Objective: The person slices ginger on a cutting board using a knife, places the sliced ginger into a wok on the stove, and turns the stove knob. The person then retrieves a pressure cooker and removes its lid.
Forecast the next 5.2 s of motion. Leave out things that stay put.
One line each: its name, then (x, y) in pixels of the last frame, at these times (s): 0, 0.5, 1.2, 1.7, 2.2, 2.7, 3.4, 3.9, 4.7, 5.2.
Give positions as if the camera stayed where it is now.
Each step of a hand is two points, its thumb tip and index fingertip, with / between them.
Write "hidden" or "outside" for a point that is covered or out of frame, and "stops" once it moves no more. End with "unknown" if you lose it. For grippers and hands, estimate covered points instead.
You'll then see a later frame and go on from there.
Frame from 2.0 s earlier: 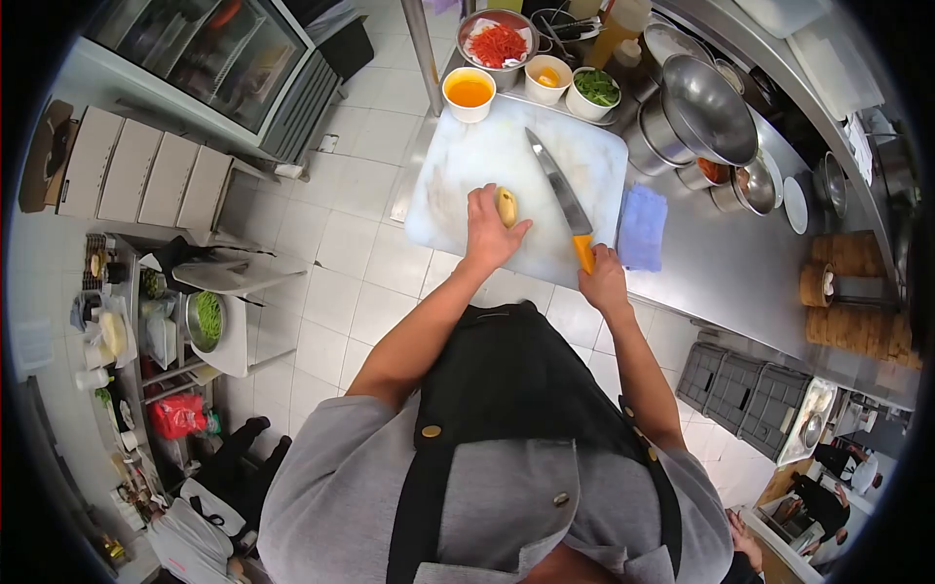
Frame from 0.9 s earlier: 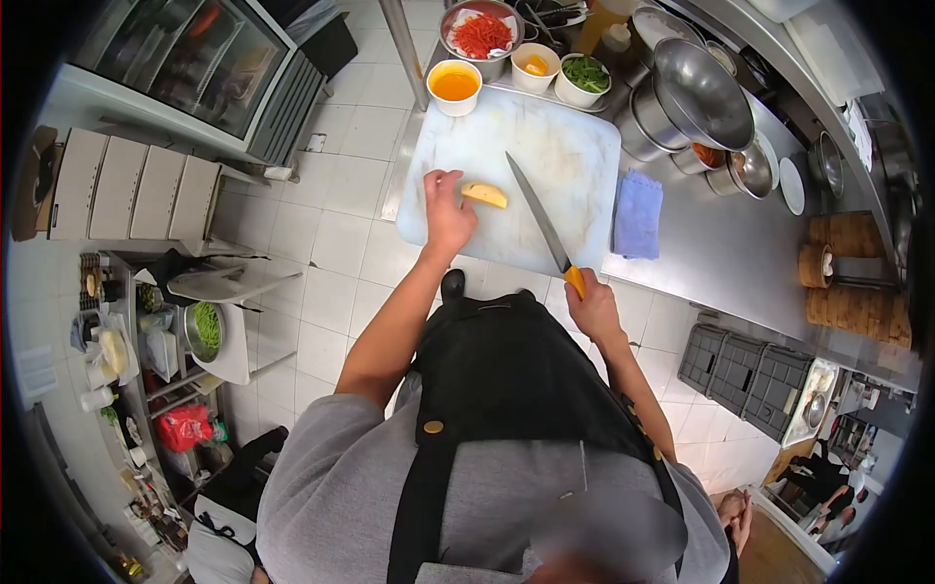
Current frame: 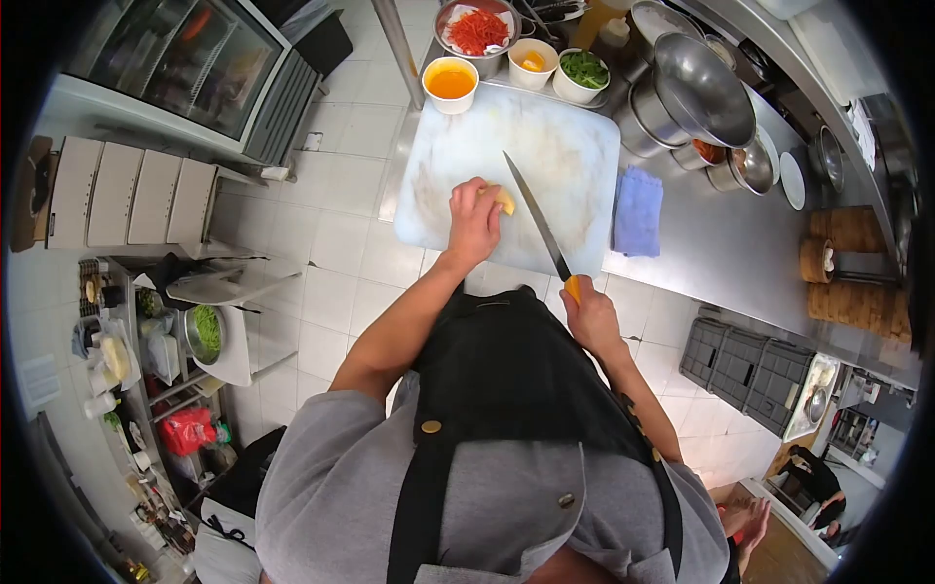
chef's knife with yellow handle: (546, 234) (541, 247) (532, 232) (520, 217) (523, 222) (526, 204) (504, 199) (512, 215) (505, 208) (501, 203)
right hand: (564, 294)/(577, 283) (562, 310)/(577, 302) (555, 297)/(572, 286) (536, 278)/(551, 264) (546, 293)/(563, 280) (544, 265)/(558, 256) (521, 259)/(537, 245) (531, 284)/(549, 276) (529, 278)/(545, 267) (529, 275)/(543, 260)

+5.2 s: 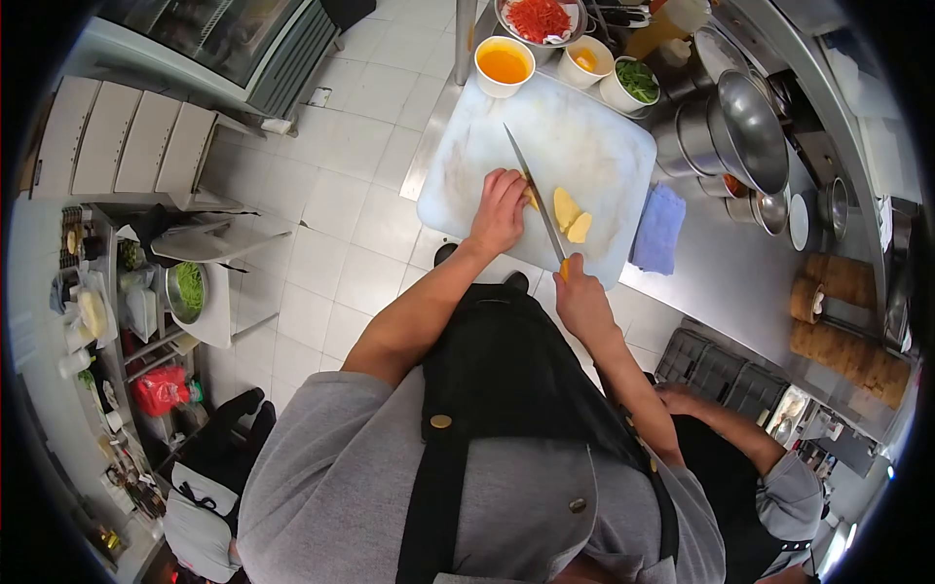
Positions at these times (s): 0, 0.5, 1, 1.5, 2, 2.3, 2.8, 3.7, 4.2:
chef's knife with yellow handle: (539, 201) (544, 195) (535, 195) (539, 191) (532, 194) (524, 182) (530, 192) (524, 182) (529, 192)
left hand: (523, 199)/(528, 182) (520, 199)/(523, 181) (519, 199)/(522, 179) (518, 197)/(519, 179) (516, 195)/(517, 178) (516, 196)/(517, 179) (511, 190)/(512, 174) stops
right hand: (556, 279)/(572, 266) (558, 271)/(575, 261) (550, 271)/(566, 262) (554, 267)/(571, 257) (545, 268)/(563, 255) (539, 253)/(554, 240) (548, 268)/(565, 255) (544, 246)/(559, 230) (549, 264)/(566, 250)

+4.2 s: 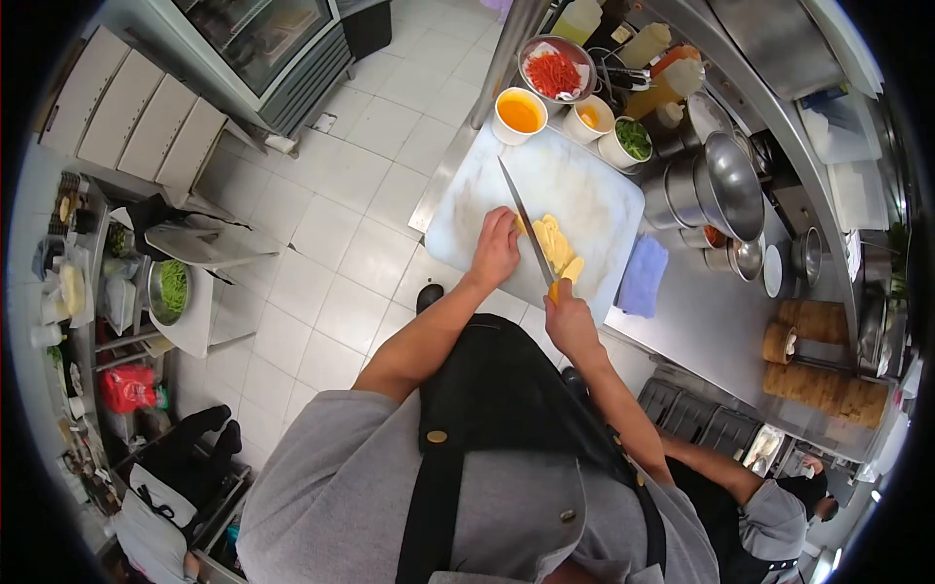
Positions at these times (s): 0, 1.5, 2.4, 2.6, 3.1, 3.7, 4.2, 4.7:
chef's knife with yellow handle: (532, 234) (588, 215) (579, 180) (579, 180) (579, 180) (579, 180) (579, 180) hidden
peeled yellow ginger: (522, 225) (554, 247) (521, 233) (518, 238) (527, 254) (498, 322) (391, 315) (274, 263)
left hand: (513, 231)/(513, 214) (534, 226)/(536, 202) (506, 308)/(531, 320) (503, 294)/(531, 311) (496, 297)/(526, 304) (494, 309)/(511, 299) (387, 292)/(401, 293) (254, 250)/(265, 244)
right hand: (546, 300)/(562, 288) (643, 290)/(653, 262) (525, 255)/(513, 223) (523, 255)/(510, 235) (515, 276)/(521, 236) (498, 340)/(485, 321) (375, 343)/(360, 324) (228, 240)/(229, 237)

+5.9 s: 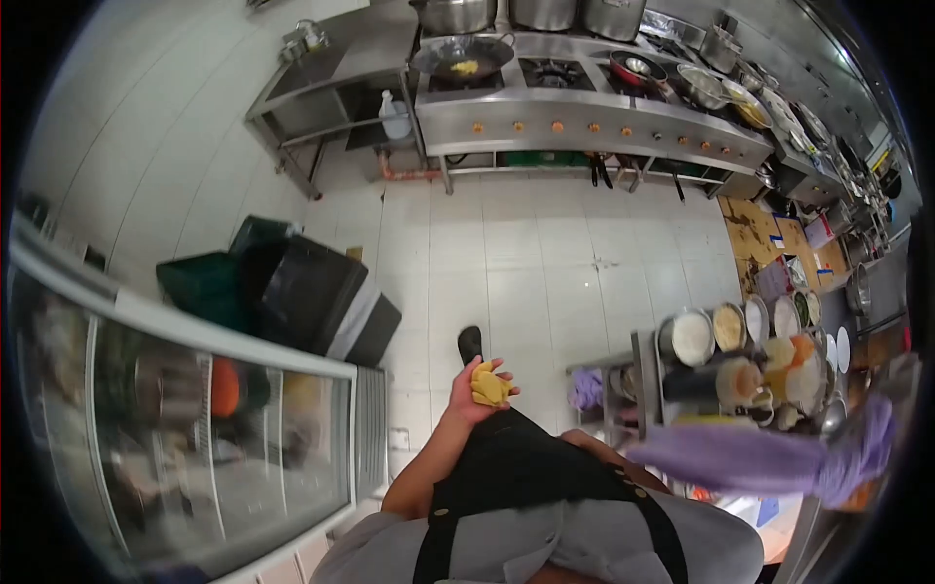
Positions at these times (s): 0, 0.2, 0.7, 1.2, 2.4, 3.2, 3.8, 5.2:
peeled yellow ginger: (489, 387) (476, 295) (464, 134) (462, 73) stops
left hand: (475, 358)/(500, 361) (459, 250)/(485, 257) (461, 95)/(473, 100) (465, 58)/(464, 60) (396, 160)/(389, 168) (480, 119)/(479, 132) (454, 71)/(460, 75) (481, 125)/(483, 132)
right hand: (553, 444)/(553, 440) (550, 388)/(548, 380) (549, 299)/(547, 299) (571, 157)/(571, 159) (423, 276)/(433, 270) (404, 256)/(397, 277) (413, 248)/(411, 268) (412, 239)/(411, 265)

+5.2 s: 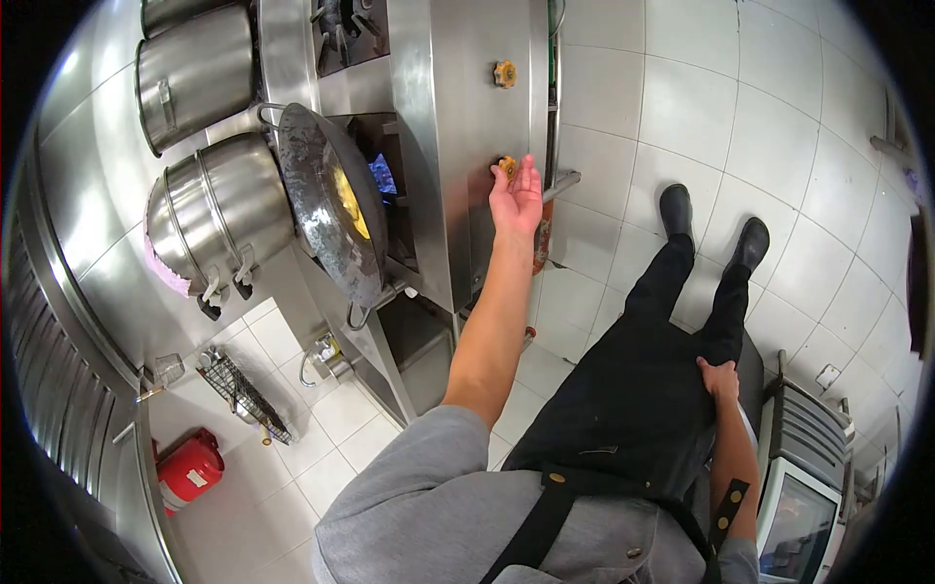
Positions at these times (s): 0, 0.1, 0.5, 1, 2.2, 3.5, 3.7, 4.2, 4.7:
left hand: (491, 164)/(510, 160) (492, 165)/(509, 160) (494, 165)/(518, 162) (495, 163)/(522, 165) (497, 159)/(520, 167) (589, 387)/(606, 362) (589, 372)/(600, 365) (659, 347)/(669, 310) unknown

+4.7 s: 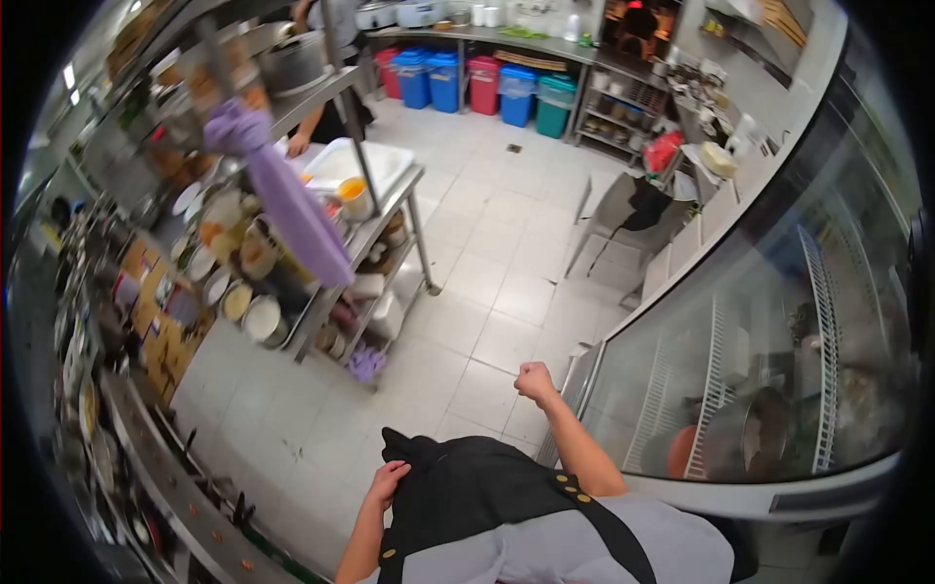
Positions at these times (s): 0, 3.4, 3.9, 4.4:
left hand: (408, 464)/(411, 464) (530, 160)/(528, 171) (508, 177)/(508, 204) (466, 193)/(468, 202)
right hand: (515, 381)/(518, 383) (557, 143)/(555, 146) (499, 139)/(499, 142) (404, 226)/(413, 227)

